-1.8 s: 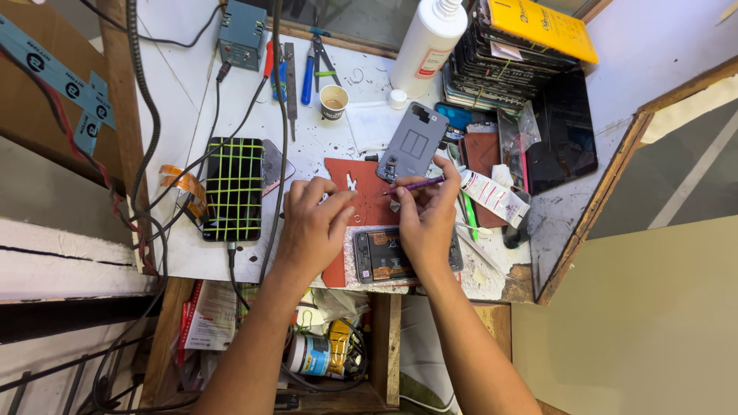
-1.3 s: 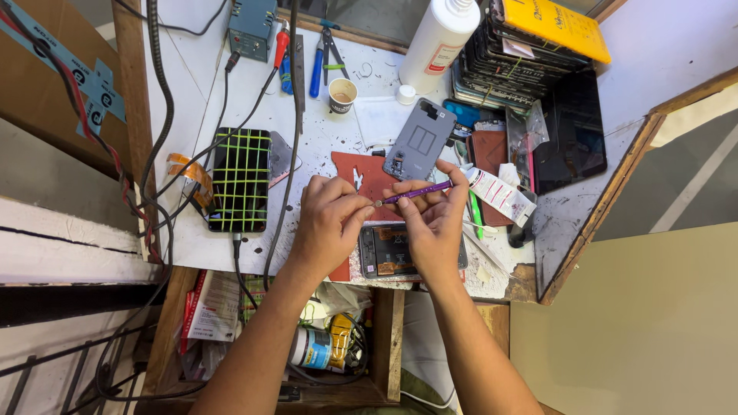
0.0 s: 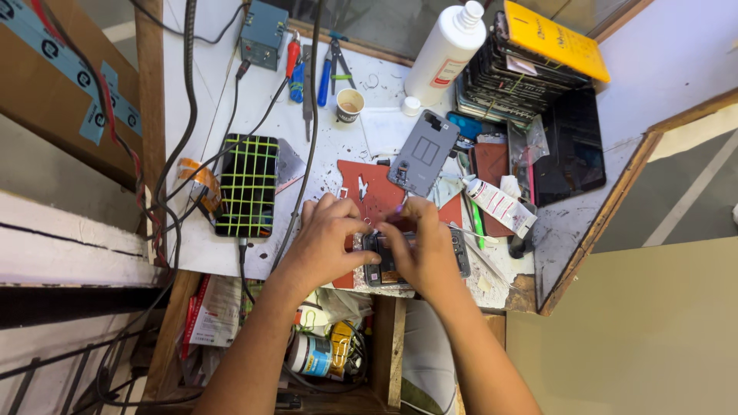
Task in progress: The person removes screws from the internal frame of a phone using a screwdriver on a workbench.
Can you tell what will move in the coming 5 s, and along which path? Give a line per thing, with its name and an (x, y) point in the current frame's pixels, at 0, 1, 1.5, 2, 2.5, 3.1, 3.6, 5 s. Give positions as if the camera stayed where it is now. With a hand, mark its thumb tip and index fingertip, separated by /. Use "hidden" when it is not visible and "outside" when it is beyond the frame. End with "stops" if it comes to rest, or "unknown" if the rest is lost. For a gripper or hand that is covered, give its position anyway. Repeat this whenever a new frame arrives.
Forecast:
purple screwdriver: (395, 213) (399, 221) (410, 207) (423, 197) (423, 207) (407, 241) (389, 241) (428, 229)
left hand: (376, 265)/(367, 235) (375, 262)/(365, 233) (374, 263)/(366, 236) (368, 228)/(361, 212) (376, 228)/(374, 224) (370, 295)/(372, 230) (358, 246)/(360, 218) (371, 241)/(370, 222)
right hand: (379, 224)/(405, 207) (378, 227)/(407, 209) (395, 216)/(427, 195) (408, 202)/(448, 186) (402, 215)/(448, 199) (389, 251)/(429, 236) (380, 255)/(400, 239) (403, 236)/(447, 225)

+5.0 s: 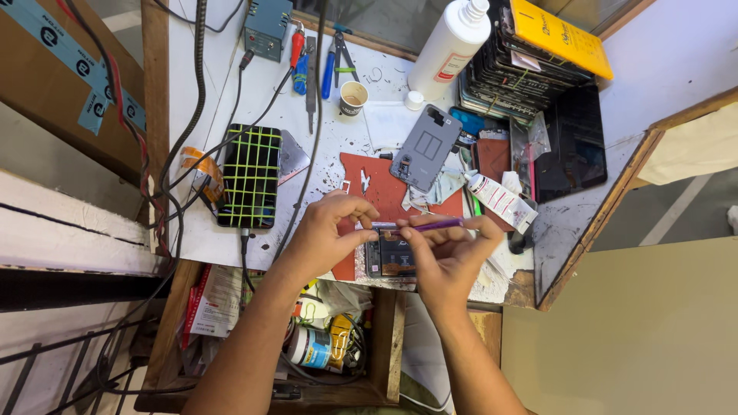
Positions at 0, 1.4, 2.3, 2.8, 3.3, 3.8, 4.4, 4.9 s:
purple screwdriver: (431, 225) (402, 244) (409, 246) (405, 241) (404, 239) (432, 232) (413, 245) (401, 246)
left hand: (373, 236)/(373, 217) (377, 272)/(383, 230) (365, 203)/(358, 201) (370, 245)/(372, 232) (372, 247)/(376, 231) (383, 248)/(385, 223) (368, 293)/(383, 221) (375, 284)/(386, 222)
right hand: (406, 231)/(450, 222) (397, 253)/(427, 242) (387, 248)/(416, 239) (385, 252)/(409, 241) (393, 247)/(420, 231) (414, 238)/(461, 229) (394, 256)/(432, 242) (380, 254)/(409, 240)

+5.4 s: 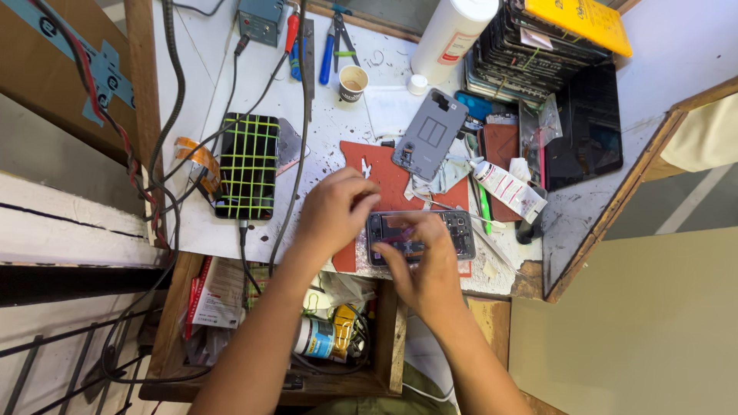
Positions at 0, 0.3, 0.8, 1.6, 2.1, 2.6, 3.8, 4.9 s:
purple screwdriver: (400, 236) (394, 238) (398, 234) (442, 215) (442, 217) (429, 215) (402, 204) hidden
opened phone with exposed internal frame: (421, 236) (421, 236) (421, 236) (421, 236) (421, 236) (421, 236) (420, 236) (454, 233)
left hand: (377, 198)/(374, 192) (381, 194)/(376, 193) (370, 208)/(370, 197) (386, 227)/(386, 177) (388, 224)/(383, 172) (389, 245)/(387, 167) (381, 273)/(377, 162) (378, 267)/(356, 156)
right hand: (383, 245)/(411, 233) (385, 247)/(405, 232) (388, 241)/(407, 227) (427, 221)/(476, 213) (427, 222)/(475, 214) (415, 221)/(458, 212) (378, 207)/(407, 194) (410, 234)/(421, 207)

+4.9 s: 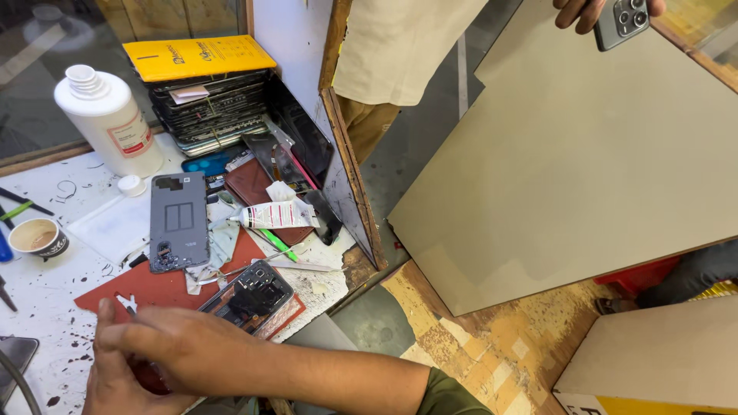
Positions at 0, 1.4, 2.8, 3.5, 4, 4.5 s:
purple screwdriver: hidden (221, 236) (225, 314) hidden hidden (217, 299)
opened phone with exposed internal frame: (236, 309) (255, 308) (235, 310) (231, 322) (212, 364) (259, 281)
left hand: (200, 387)/(95, 309) (97, 322)/(111, 349) (215, 389)/(185, 306) (207, 387)/(191, 326) (157, 412)/(170, 373) (231, 336)/(215, 281)
right hand: (143, 365)/(123, 341) (215, 246)/(237, 214) (223, 333)/(236, 295) (196, 370)/(191, 350) outside/(153, 414) (222, 320)/(225, 299)

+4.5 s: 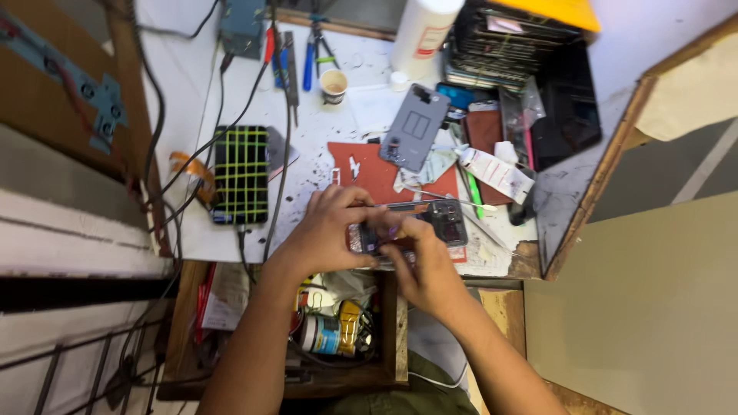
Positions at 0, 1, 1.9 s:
purple screwdriver: (389, 232) hidden (356, 177)
opened phone with exposed internal frame: (411, 228) (392, 235) (387, 243)
left hand: (372, 264)/(378, 211) (353, 279)/(363, 225) (354, 283)/(358, 224)
right hand: (382, 251)/(398, 236) (355, 268)/(361, 256) (361, 195)/(362, 171)

